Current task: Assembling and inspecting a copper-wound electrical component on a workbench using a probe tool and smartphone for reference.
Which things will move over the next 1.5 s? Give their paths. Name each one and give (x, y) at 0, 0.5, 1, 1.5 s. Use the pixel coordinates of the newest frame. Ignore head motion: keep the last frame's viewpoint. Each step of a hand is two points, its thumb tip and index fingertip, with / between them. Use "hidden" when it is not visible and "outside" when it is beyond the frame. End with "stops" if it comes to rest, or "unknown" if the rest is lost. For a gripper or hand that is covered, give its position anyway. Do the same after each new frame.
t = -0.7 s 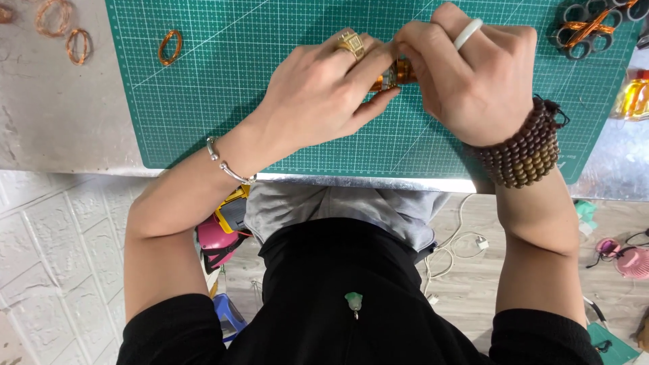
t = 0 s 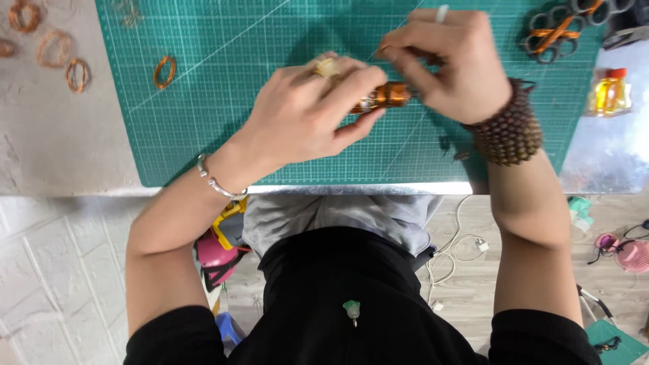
copper-wound motor armature: (373, 98) (340, 81) (325, 47) (345, 86)
left hand: (378, 102)/(375, 80) (358, 91)/(348, 56) (346, 60)/(335, 23) (359, 95)/(352, 61)
right hand: (384, 46)/(382, 52) (382, 78)/(368, 73) (376, 81)/(370, 69) (372, 76)/(373, 61)

